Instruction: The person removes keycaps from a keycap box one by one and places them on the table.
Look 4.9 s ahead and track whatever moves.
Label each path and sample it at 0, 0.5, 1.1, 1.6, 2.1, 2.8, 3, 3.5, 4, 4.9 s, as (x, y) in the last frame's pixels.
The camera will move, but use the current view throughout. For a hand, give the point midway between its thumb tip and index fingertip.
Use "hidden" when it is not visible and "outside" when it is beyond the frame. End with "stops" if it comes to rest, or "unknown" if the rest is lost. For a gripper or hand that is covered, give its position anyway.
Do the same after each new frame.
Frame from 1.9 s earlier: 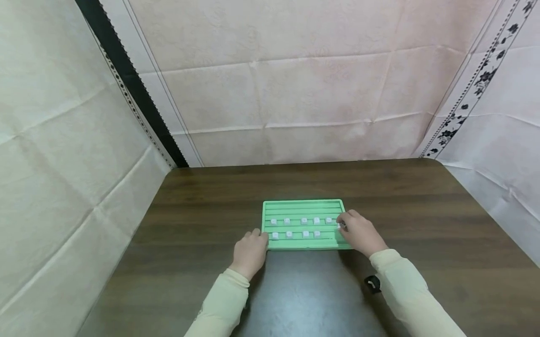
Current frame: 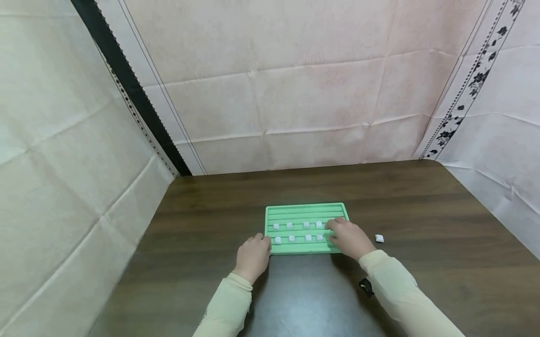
white keycap: (320, 238) (319, 238) (320, 238) (344, 226) (375, 224) (389, 236) stops
right hand: (326, 234) (317, 236) (318, 235) (342, 227) (373, 225) (387, 239) (387, 239) (384, 234) (356, 223) (311, 234)

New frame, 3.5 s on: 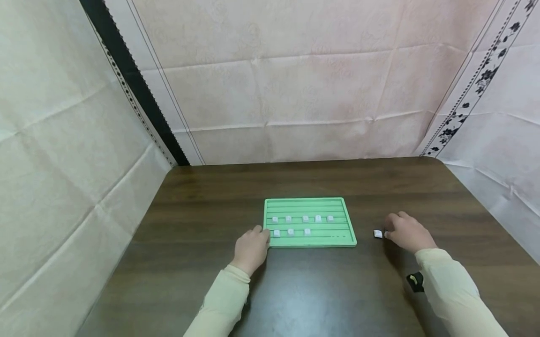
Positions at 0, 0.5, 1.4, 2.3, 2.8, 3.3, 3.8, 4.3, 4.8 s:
white keycap: (307, 231) (307, 231) (307, 231) (306, 232) (318, 228) (348, 223) (363, 229) stops
right hand: (384, 231) (356, 219) (310, 229) (305, 232) (316, 228) (345, 223) (360, 230) stops

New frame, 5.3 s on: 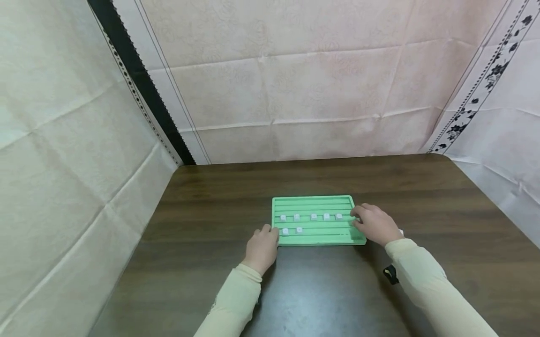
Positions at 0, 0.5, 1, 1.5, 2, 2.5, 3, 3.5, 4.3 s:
white keycap: (300, 229) (300, 229) (300, 229) (297, 230) (298, 230) (309, 225) (341, 219) (361, 218) (366, 225)
right hand: (350, 220) (318, 220) (298, 226) (295, 230) (296, 229) (307, 225) (336, 219) (357, 218) (362, 225)

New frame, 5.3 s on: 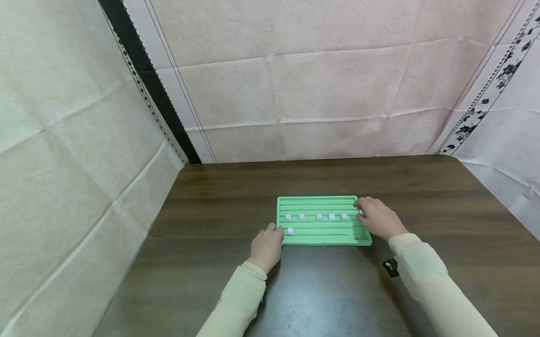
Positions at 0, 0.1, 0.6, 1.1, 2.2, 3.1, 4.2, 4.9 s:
white keycap: (290, 231) (290, 231) (290, 231) (290, 231) (290, 229) (323, 218) (377, 233) (378, 238)
right hand: (354, 212) (349, 213) (323, 219) (303, 224) (288, 230) (319, 220) (372, 234) (375, 238)

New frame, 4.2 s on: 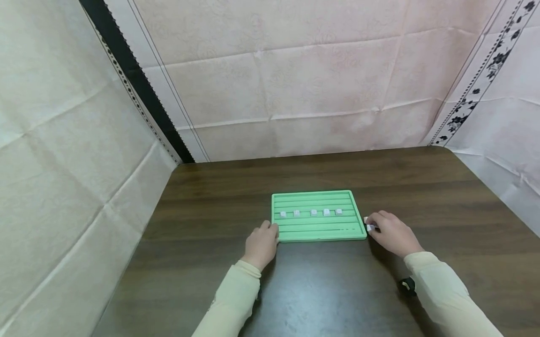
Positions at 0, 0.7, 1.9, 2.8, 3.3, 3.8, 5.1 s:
white keycap: (338, 212) (338, 212) (338, 212) (337, 213) (337, 212) (346, 211) (380, 216)
right hand: (366, 228) (369, 233) (339, 212) (334, 213) (334, 212) (342, 211) (376, 215)

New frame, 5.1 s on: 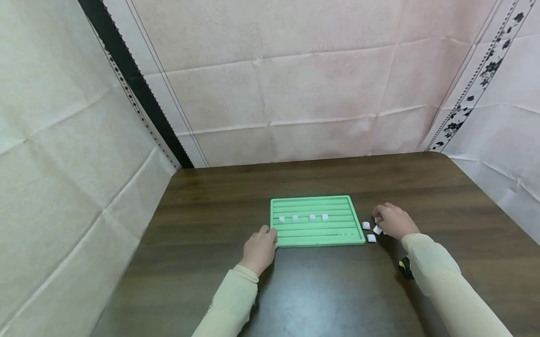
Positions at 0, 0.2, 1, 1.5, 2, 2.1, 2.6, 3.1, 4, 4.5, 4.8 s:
white keycap: (325, 217) (325, 217) (325, 217) (325, 217) (325, 217) (325, 217) (324, 217) (325, 216) (343, 210) (370, 212) (383, 213)
right hand: (375, 219) (375, 220) (360, 210) (338, 211) (326, 215) (323, 216) (321, 216) (322, 216) (338, 210) (365, 212) (379, 214)

